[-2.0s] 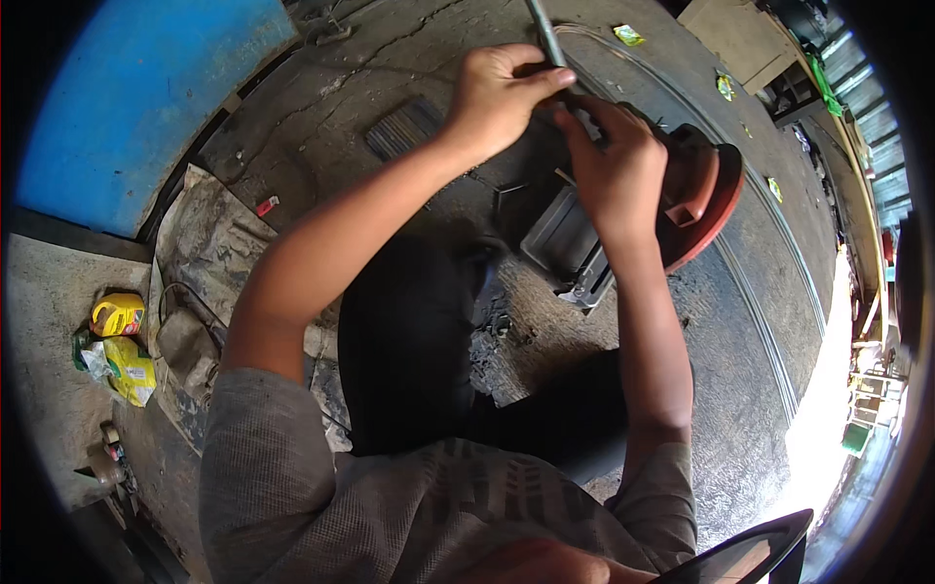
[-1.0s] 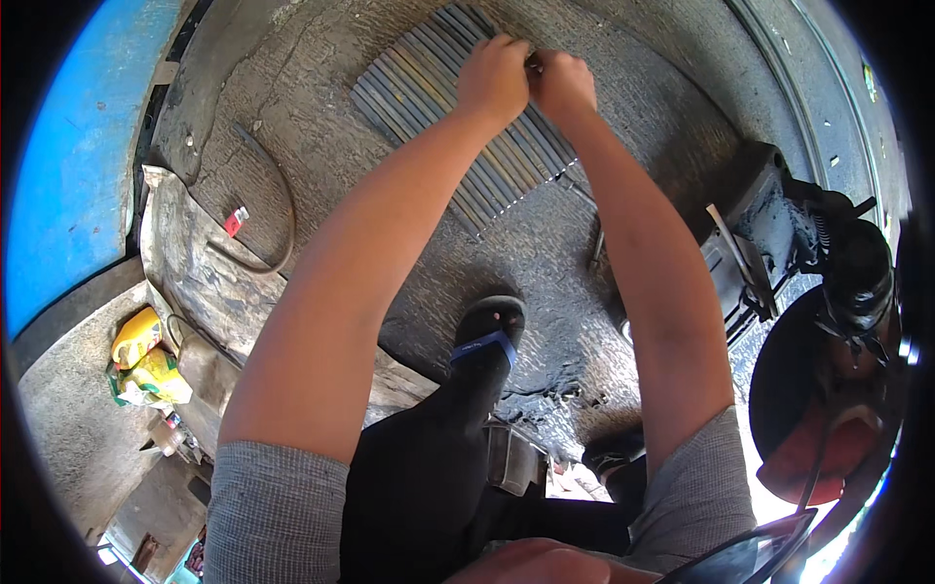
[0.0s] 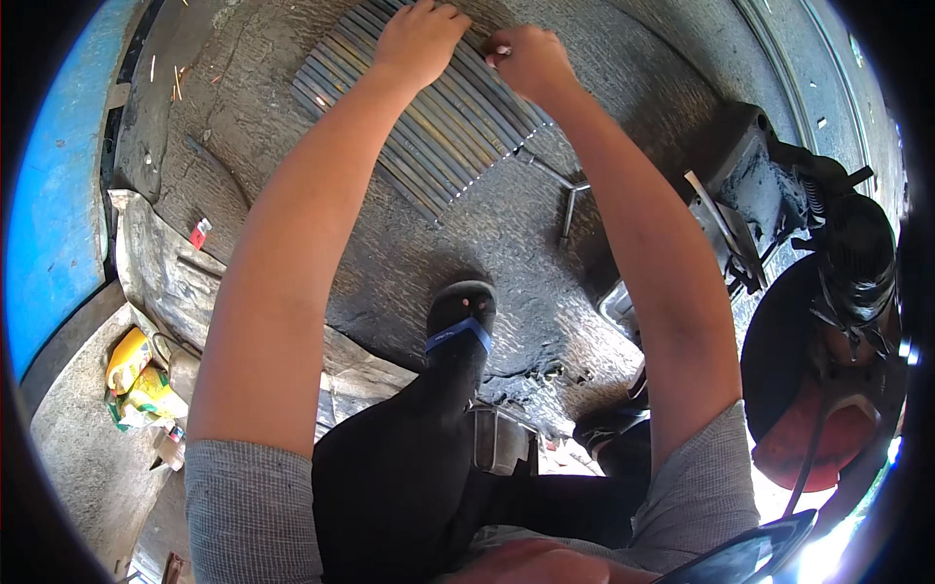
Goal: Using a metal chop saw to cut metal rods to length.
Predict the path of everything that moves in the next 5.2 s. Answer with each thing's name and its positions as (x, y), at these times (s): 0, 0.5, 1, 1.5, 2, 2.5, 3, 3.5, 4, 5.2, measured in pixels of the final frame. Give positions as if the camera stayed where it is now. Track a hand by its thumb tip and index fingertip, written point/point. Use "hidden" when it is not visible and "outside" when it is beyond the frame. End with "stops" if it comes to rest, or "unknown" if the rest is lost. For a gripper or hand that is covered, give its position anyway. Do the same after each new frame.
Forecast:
short cut steel rod: (481, 51) (480, 50) (474, 47) (464, 61) outside stops
chop saw vise screw with T-handle: hidden hidden hidden (646, 386) (645, 392) (645, 373) (638, 352) (645, 384) stops
left hand: (447, 33)/(451, 17) (452, 28)/(449, 15) (454, 30)/(457, 18) (427, 49)/(445, 27) unknown
right hand: (498, 59)/(488, 50) (493, 54)/(488, 46) (487, 52)/(481, 43) (529, 309)/(531, 300) (639, 341)/(635, 331) (622, 345)/(622, 347) (621, 338)/(623, 337) (565, 365)/(583, 347) (556, 355)/(584, 339) (557, 367)/(560, 358)

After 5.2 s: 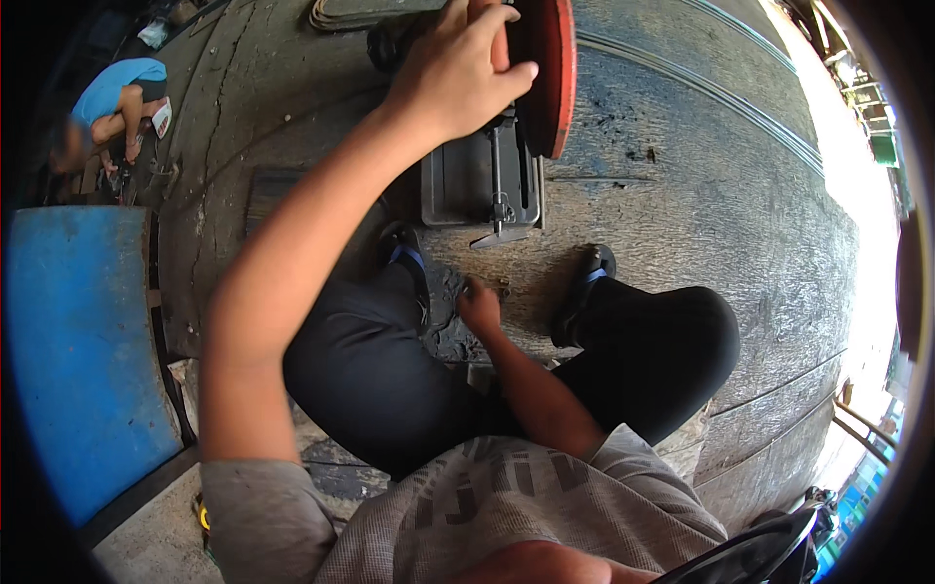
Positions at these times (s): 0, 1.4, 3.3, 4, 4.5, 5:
short cut steel rod: hidden (441, 131) (409, 162) (352, 220) (336, 268) (289, 259)
left hand: (522, 57)/(509, 12) (406, 135)/(408, 134) (373, 211)/(374, 205) (363, 265)/(368, 259) (321, 269)/(325, 266) (301, 254)/(298, 262)
right hand: (459, 289)/(465, 285) (449, 192)/(449, 194) (385, 185)/(387, 189) (366, 248)/(370, 244) (351, 271)/(337, 259) (413, 248)/(408, 239)

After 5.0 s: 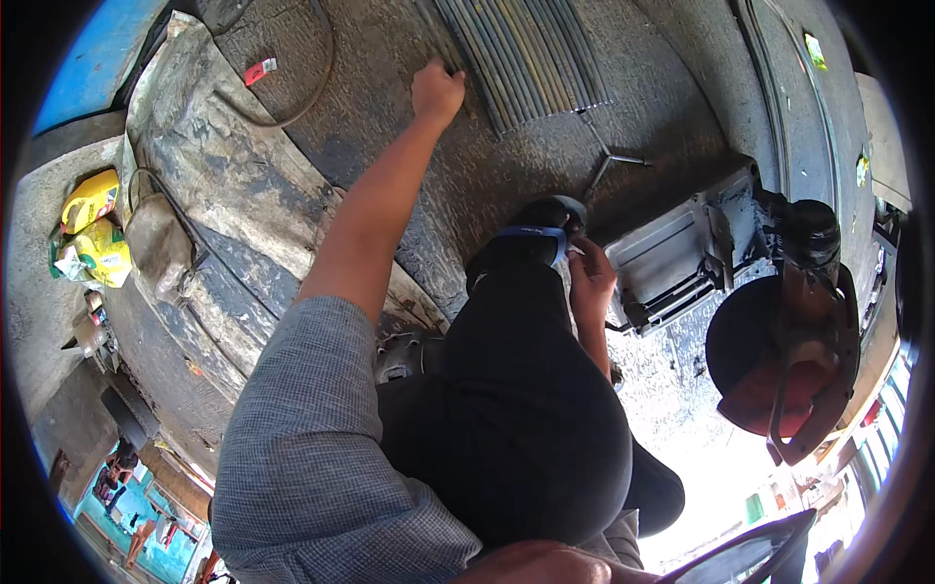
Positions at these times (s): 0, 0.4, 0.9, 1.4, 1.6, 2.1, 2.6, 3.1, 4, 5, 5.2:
short cut steel rod: (446, 63) (457, 70) (456, 72) (445, 67) (454, 80) (407, 212) (657, 344) (648, 347) (677, 299) (670, 315) (670, 315)
left hand: (464, 77)/(445, 73) (469, 84)/(455, 75) (470, 87)/(452, 79) (463, 81)/(442, 86) (467, 93)/(446, 102) (417, 195)/(411, 182) (630, 303)/(652, 307) (647, 459)/(677, 449) (682, 446)/(715, 420) (870, 404)/(881, 392) unknown
right hand: (573, 253)/(577, 238) (584, 251)/(586, 237) (578, 255)/(581, 241) (577, 259)/(580, 247) (581, 267)/(585, 255) (592, 251)/(599, 234) (645, 323)/(641, 304) (637, 342)/(634, 340) (640, 311)/(645, 307) (792, 380)/(785, 380) (818, 368)/(813, 363)

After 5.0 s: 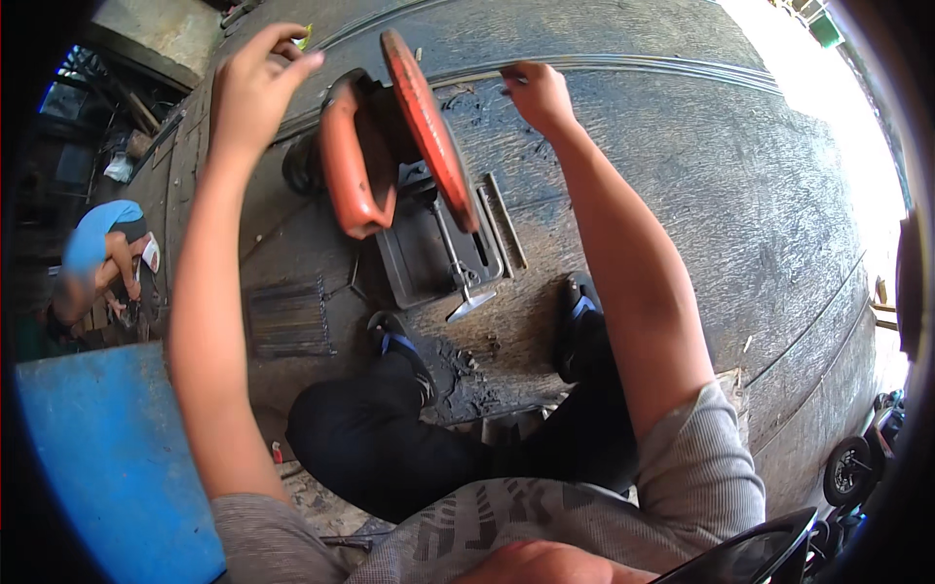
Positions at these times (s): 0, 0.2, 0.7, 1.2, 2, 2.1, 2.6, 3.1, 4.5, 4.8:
long U-bent steel rod: hidden hidden hidden hidden hidden hidden hidden (300, 17) (478, 120) (525, 199)
left hand: (315, 57)/(296, 55) (331, 1)/outside (217, 103)/(202, 114) outside/(450, 6) (476, 61)/(480, 69) (467, 70)/(470, 78) (454, 91)/(449, 102) (387, 46)/(393, 56) (561, 63)/(568, 81) (625, 164)/(635, 177)
right hand: (495, 82)/(508, 87) (472, 46)/(478, 50) (536, 92)/(532, 96) (697, 35)/(686, 56) (554, 15)/(555, 19) (549, 30)/(548, 33) (551, 74)/(550, 72) (574, 7)/(582, 9) (773, 106)/(777, 106) (798, 157)/(801, 158)

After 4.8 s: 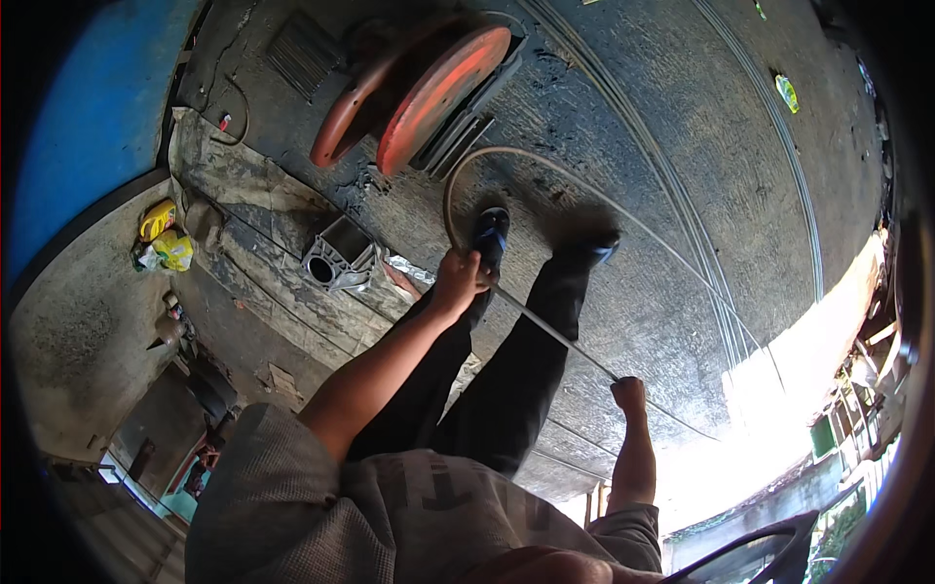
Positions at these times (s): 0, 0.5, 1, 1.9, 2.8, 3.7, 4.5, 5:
long U-bent steel rod: (453, 175) (407, 203) (373, 174) (341, 138) (340, 91) (360, 89) (352, 82) (348, 85)
left hand: (464, 247)/(468, 254) (340, 120)/(317, 117) (354, 61)/(326, 49) (336, 153)/(335, 148) (324, 115)/(328, 108) (347, 103)/(346, 96) (345, 94)/(349, 92) (340, 93)/(344, 98)
right hand: (614, 383)/(617, 386) (559, 391)/(565, 397) (525, 369)/(529, 376) (491, 329)/(491, 336) (462, 283)/(464, 292) (470, 251)/(471, 255) (455, 236)/(469, 237) (525, 132)/(537, 148)

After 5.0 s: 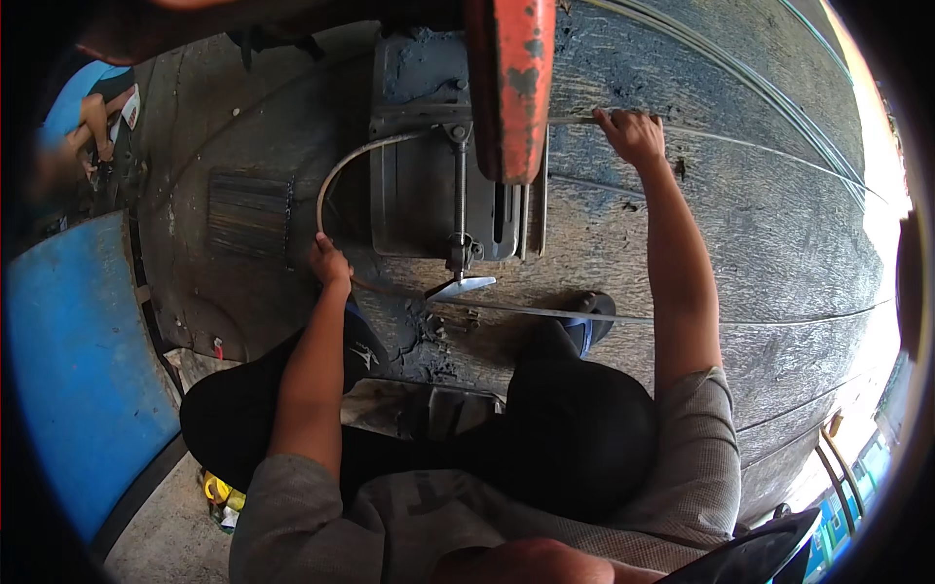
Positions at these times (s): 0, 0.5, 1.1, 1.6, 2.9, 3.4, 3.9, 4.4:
long U-bent steel rod: (320, 204) (313, 202) (319, 206) (332, 202) (355, 179) (358, 181) (354, 187) (363, 188)
left hand: (320, 230)/(332, 236) (315, 226)/(328, 232) (320, 231)/(334, 236) (331, 231)/(346, 238) (374, 195)/(357, 197) (377, 200)/(350, 193) (421, 236)/(402, 225) (405, 244)/(402, 245)
right hand: (598, 110)/(618, 128) (599, 113)/(618, 131) (619, 111)/(626, 123) (627, 111)/(632, 121) (555, 264)/(564, 239) (493, 282)/(504, 260) (449, 274)/(462, 273) (469, 266)/(469, 264)

